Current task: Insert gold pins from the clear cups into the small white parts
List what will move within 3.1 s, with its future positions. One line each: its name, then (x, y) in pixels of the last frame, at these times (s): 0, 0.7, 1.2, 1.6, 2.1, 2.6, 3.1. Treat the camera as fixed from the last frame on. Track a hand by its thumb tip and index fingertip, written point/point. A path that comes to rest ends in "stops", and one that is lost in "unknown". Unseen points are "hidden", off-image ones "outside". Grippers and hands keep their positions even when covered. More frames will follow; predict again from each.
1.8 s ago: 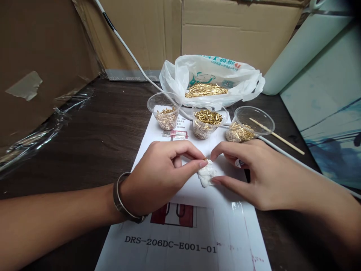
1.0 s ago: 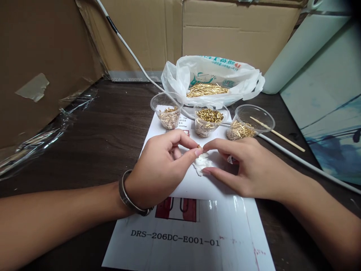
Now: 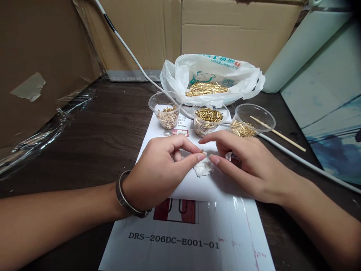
small white tissue scrap: (229, 157) (240, 142) (219, 144) hidden hidden hidden hidden
right hand: (214, 160)/(203, 147) (219, 143)/(210, 130) (214, 150)/(205, 138) (215, 142)/(217, 155) (212, 145)/(208, 145) stops

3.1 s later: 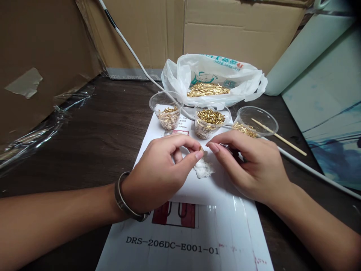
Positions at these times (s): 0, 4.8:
right hand: (213, 151)/(209, 149) (253, 158)/(243, 185)

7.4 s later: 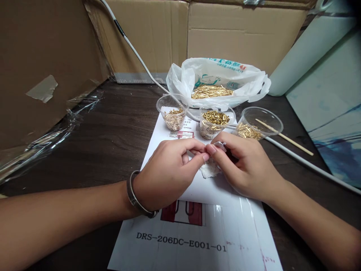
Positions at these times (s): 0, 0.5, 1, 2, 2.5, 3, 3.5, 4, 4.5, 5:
small white tissue scrap: (220, 145) (219, 147) (220, 147) (221, 148) (219, 150) (218, 149) (215, 151) (213, 150) (212, 153) (210, 153)
left hand: (208, 155)/(212, 156) (206, 159)/(211, 158) (206, 158)/(209, 158) (206, 160)/(209, 159) (204, 162)/(207, 162) (203, 161)/(206, 163) (204, 162)/(205, 164) (204, 163)/(206, 164) (202, 162)/(205, 164) (199, 159)/(203, 162)
right hand: (210, 151)/(218, 161) (210, 151)/(217, 163) (209, 153)/(219, 164) (210, 154)/(217, 164) (209, 154)/(220, 165) (208, 153)/(219, 166) (207, 155)/(216, 166) (207, 156)/(217, 167) (209, 159)/(217, 169) (206, 161)/(214, 169)

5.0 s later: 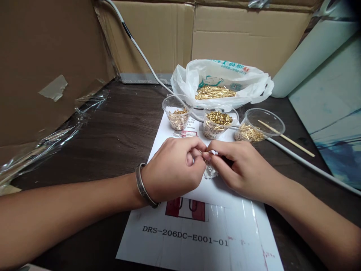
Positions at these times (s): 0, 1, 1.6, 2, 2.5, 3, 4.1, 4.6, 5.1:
thin gold pin: (204, 154) (219, 160) (221, 155) (218, 153) (217, 152) (216, 153) hidden hidden hidden
left hand: (203, 157)/(206, 160) (206, 150)/(207, 156) (207, 150)/(208, 152) (214, 152)/(213, 161) (212, 147)/(207, 162) (212, 148)/(208, 162) (214, 153)/(210, 167) unknown
right hand: (210, 159)/(217, 167) (230, 150)/(231, 159) (230, 156)/(230, 154) (229, 158)/(225, 155) (229, 157)/(227, 153) (227, 160)/(225, 156) (225, 84)/(224, 86) (138, 217)/(140, 192) (157, 95)/(158, 100)

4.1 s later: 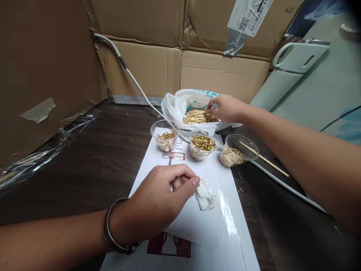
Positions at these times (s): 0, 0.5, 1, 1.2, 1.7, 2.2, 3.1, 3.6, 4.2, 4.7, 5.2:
crumpled white tissue wad: (205, 196) (205, 196) (205, 196) (205, 196) (205, 196) (205, 196) (205, 196) (213, 189) (198, 197) stops
thin gold pin: hidden hidden hidden hidden hidden hidden (196, 171) (192, 172) (197, 178) stops
right hand: (210, 110)/(210, 112) (114, 263)/(121, 230) (145, 129)/(147, 131) (168, 132)/(167, 132) (168, 121)/(164, 122) (196, 162)/(195, 164) (204, 178)/(197, 177) (216, 184)/(226, 185) (204, 193)/(208, 190) (203, 145)/(204, 145) (203, 140)/(200, 141)

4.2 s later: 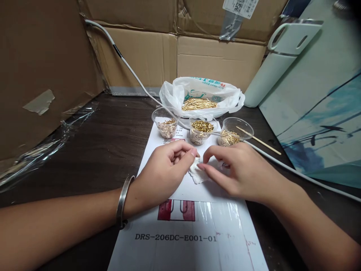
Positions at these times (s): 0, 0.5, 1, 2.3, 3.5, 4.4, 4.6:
thin gold pin: (197, 155) (197, 156) (198, 158) (195, 156) (197, 165) (194, 157) (199, 165)
left hand: (197, 151)/(198, 161) (196, 162)/(197, 169) (199, 161)/(195, 169) (197, 154)/(192, 162) (199, 159)/(196, 171) (195, 152)/(192, 160) (199, 157)/(195, 168)
right hand: (204, 168)/(208, 167) (201, 129)/(202, 129) (201, 124)/(199, 125) (199, 153)/(201, 157) (203, 149)/(206, 155) (207, 144)/(209, 149) (209, 144)/(210, 148)

